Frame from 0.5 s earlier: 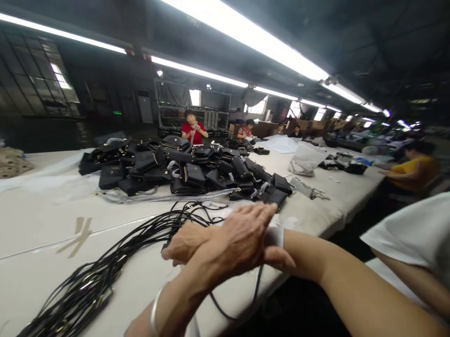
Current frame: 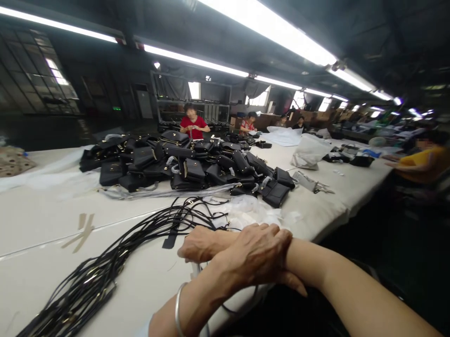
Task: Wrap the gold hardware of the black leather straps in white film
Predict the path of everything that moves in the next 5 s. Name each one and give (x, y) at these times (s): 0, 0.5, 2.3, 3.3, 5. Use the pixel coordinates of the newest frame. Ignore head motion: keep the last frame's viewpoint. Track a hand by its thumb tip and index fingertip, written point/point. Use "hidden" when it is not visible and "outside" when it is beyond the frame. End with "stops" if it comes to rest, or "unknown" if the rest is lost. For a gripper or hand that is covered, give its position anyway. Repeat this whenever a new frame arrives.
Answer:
black strap in white film sleeve: hidden (196, 311) (191, 189) (189, 192) (189, 192)
black leather strap with gold clasps: hidden hidden hidden (144, 272) (251, 261)

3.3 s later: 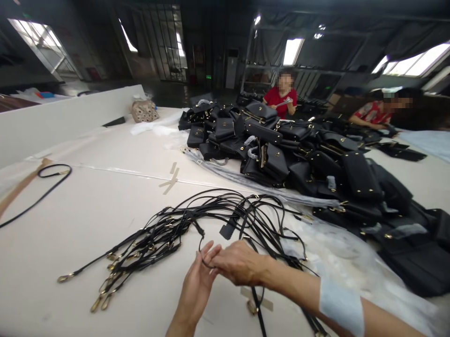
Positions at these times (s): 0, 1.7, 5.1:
black leather strap with gold clasps: (205, 261) outside outside
left hand: (200, 250)/(211, 244) outside outside
right hand: (216, 269)/(217, 265) outside outside

